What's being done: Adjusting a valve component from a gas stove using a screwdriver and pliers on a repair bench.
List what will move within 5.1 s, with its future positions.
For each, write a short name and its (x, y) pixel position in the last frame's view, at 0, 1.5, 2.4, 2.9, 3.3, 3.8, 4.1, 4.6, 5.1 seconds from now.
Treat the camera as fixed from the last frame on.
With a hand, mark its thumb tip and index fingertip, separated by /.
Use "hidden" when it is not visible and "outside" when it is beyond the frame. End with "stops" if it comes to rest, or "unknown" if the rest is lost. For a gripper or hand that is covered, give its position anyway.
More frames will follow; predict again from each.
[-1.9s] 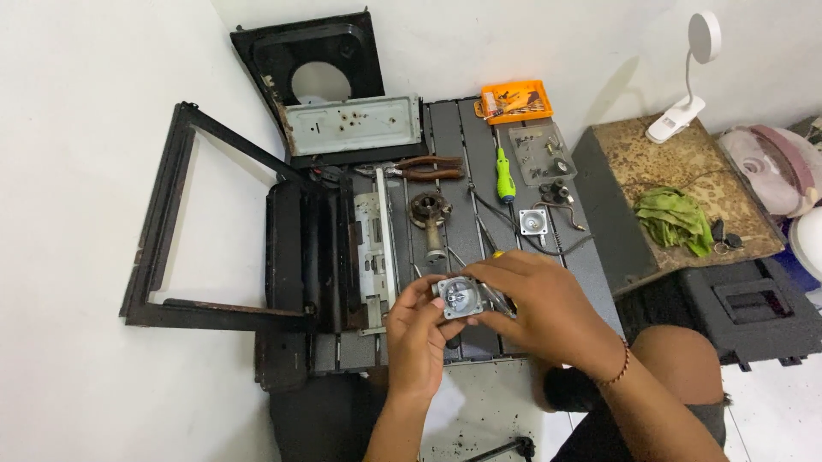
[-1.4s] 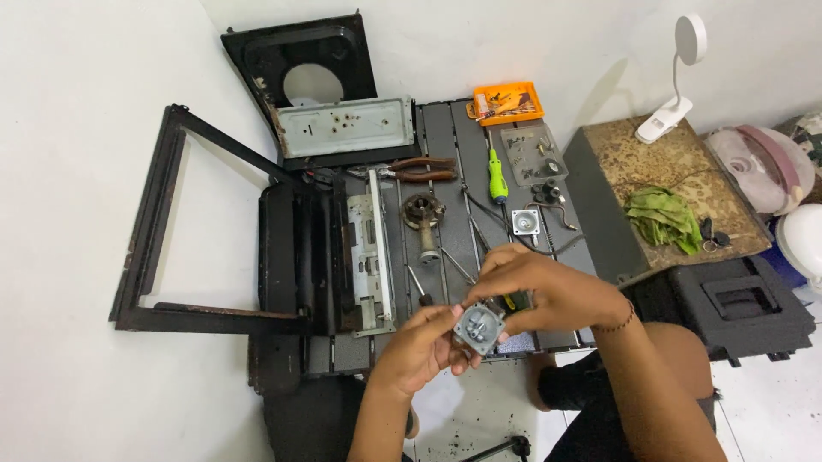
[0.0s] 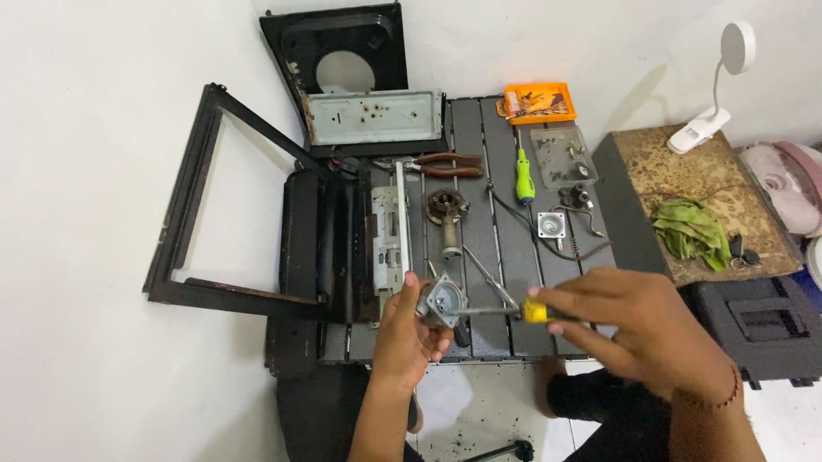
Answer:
square silver gas valve body: (443, 300) (441, 315) (435, 314) (443, 315) stops
yellow and black screwdriver: (536, 312) (523, 328) (507, 334) (520, 325) (521, 327) (510, 320) (522, 328) (512, 327) (512, 319)
left hand: (410, 278)/(449, 300) (415, 280)/(434, 314) (409, 288)/(426, 308) (414, 291)/(434, 307) (421, 301)/(431, 306) (418, 290)/(440, 311) (422, 300)/(436, 308) (417, 291)/(441, 308) (420, 288)/(441, 308)
right hand: (553, 329)/(530, 295) (556, 360)/(519, 333) (537, 377)/(509, 334) (534, 370)/(527, 311) (539, 355)/(557, 341) (544, 333)/(521, 305) (537, 340)/(567, 358) (523, 362)/(563, 348) (536, 350)/(564, 334)

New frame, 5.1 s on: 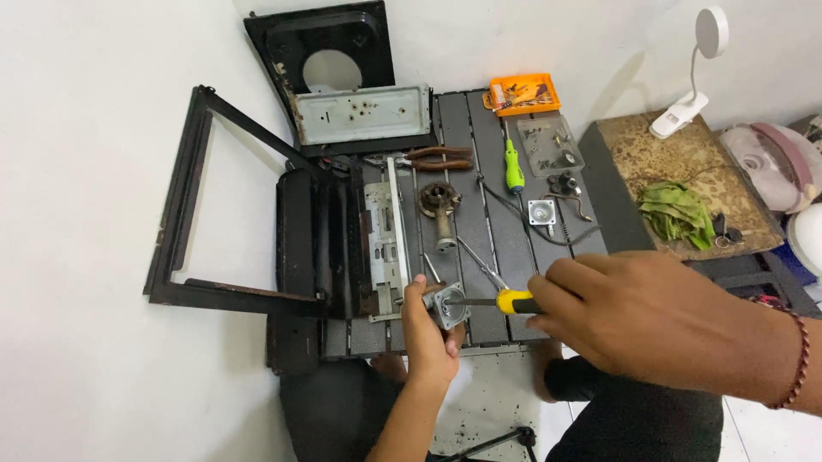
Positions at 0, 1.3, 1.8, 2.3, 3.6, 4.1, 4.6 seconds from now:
square silver gas valve body: (448, 305) (453, 310) (456, 312) (444, 308) (452, 320) (448, 322) (445, 327)
yellow and black screwdriver: (510, 302) (531, 310) (526, 308) (518, 312) (532, 330) (552, 292) (541, 282)
left hand: (419, 280)/(440, 298) (425, 289)/(444, 300) (430, 287)/(449, 301) (418, 287)/(433, 298) (428, 281)/(452, 305) (427, 283)/(447, 316) (425, 286)/(448, 314)
right hand: (535, 330)/(561, 313) (550, 328)/(550, 311) (551, 327)/(556, 309) (544, 339)/(546, 316) (560, 364)/(554, 320) (586, 330)/(584, 283) (557, 305)/(543, 301)

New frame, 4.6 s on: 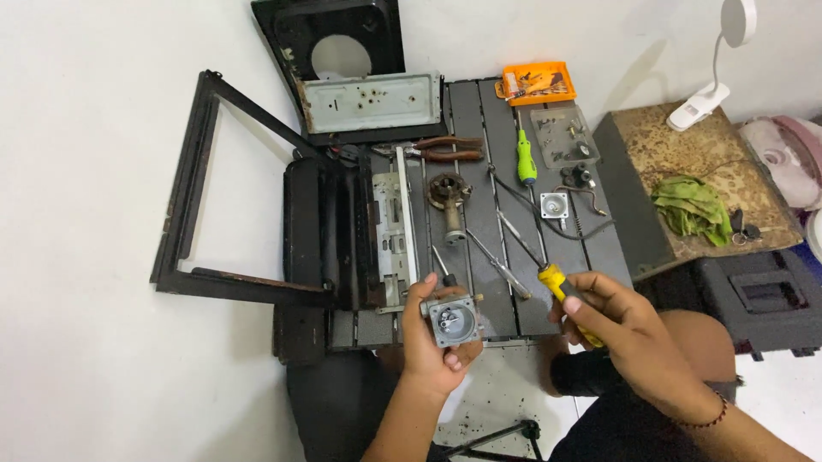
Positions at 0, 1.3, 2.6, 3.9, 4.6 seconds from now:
square silver gas valve body: (452, 321) (465, 317) (443, 294) (454, 304) (458, 305)
yellow and black screwdriver: (552, 277) (467, 355) (544, 311) (532, 340) (547, 331)
left hand: (433, 279)/(456, 308) (441, 277)/(462, 296) (411, 270)/(435, 307) (427, 284)/(450, 295) (431, 287)/(460, 295)
right hand: (568, 301)/(553, 296) (488, 348)/(468, 318) (562, 321)/(552, 306) (550, 381)/(540, 350) (552, 341)/(555, 326)

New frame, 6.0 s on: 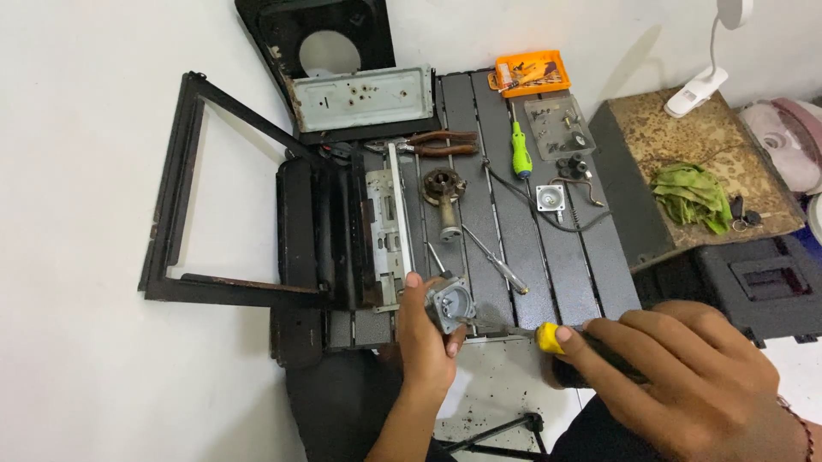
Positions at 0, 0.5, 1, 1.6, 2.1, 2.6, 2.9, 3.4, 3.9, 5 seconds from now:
square silver gas valve body: (452, 304) (454, 307) (455, 304) (453, 301) (453, 302) (440, 284) (439, 291) (455, 291) (472, 291) (487, 272)
yellow and black screwdriver: (550, 338) (546, 334) (539, 339) (548, 327) (536, 336) (583, 289) (550, 238) (519, 242) stops
left hand: (410, 280)/(447, 288) (420, 282)/(455, 299) (427, 290)/(445, 294) (429, 292)/(455, 293) (427, 290)/(452, 292) (393, 268)/(453, 266) (397, 260)/(462, 292) (424, 259)/(478, 307) (438, 266)/(475, 283) (426, 268)/(491, 282)
right hand: (594, 380)/(564, 335) (587, 376)/(562, 331) (564, 384)/(553, 353) (554, 353)/(557, 320) (550, 367)/(548, 325) (590, 315)/(597, 276) (558, 260)/(556, 234) (517, 259)/(530, 235) (467, 311)/(473, 283) (480, 297)/(497, 247)

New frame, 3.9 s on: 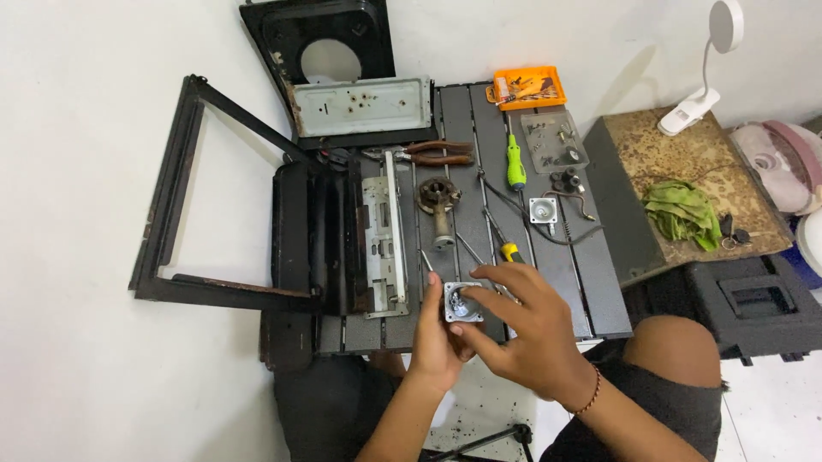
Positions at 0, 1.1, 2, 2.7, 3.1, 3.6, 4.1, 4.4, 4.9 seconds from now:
square silver gas valve body: (462, 302) (478, 283) (474, 258) (485, 276) stops
left hand: (430, 275)/(466, 293) (417, 277)/(482, 293) (481, 279)/(463, 237) (490, 294)/(465, 258) (492, 294)/(464, 259) (501, 296)/(470, 266) (501, 299)/(468, 266) (500, 299)/(468, 266) (489, 298)/(467, 270)
right hand: (456, 321)/(463, 293) (470, 307)/(489, 258) (485, 276)/(485, 261) (502, 299)/(493, 274) (506, 296)/(488, 276) (498, 289)/(493, 290) (504, 282)/(496, 280) stops

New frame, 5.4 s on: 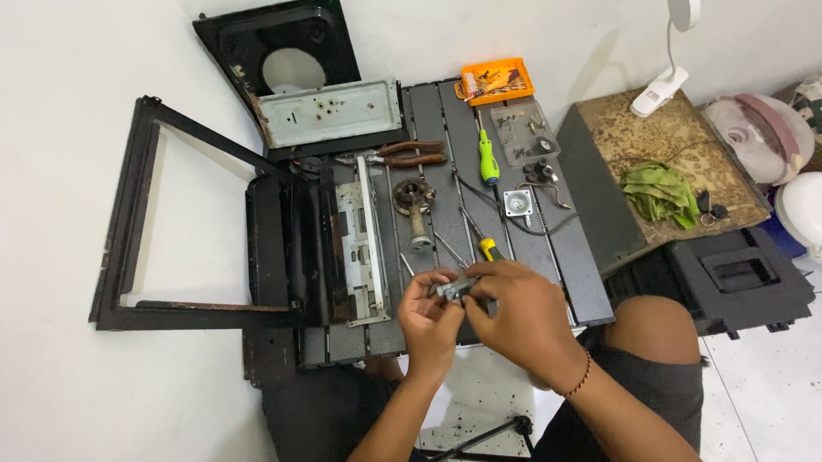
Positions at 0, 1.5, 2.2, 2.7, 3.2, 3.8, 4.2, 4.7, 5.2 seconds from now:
square silver gas valve body: (453, 289) (453, 298) (477, 303) (485, 317) (450, 282) (445, 282) (447, 290) stops
left hand: (464, 303)/(446, 285) (452, 302)/(447, 281) (472, 311)/(478, 287) (476, 335)/(492, 316) (447, 299)/(461, 280) (445, 302)/(453, 280) (445, 310)/(453, 277) (451, 312)/(458, 272) (451, 317)/(460, 278)
right hand: (469, 297)/(472, 301) (468, 327)/(459, 275) (487, 324)/(467, 282) (502, 334)/(464, 287) (552, 233)/(551, 218) (571, 142)/(565, 136) (559, 133)/(557, 133) (551, 137)/(551, 137) (551, 144)/(548, 145)

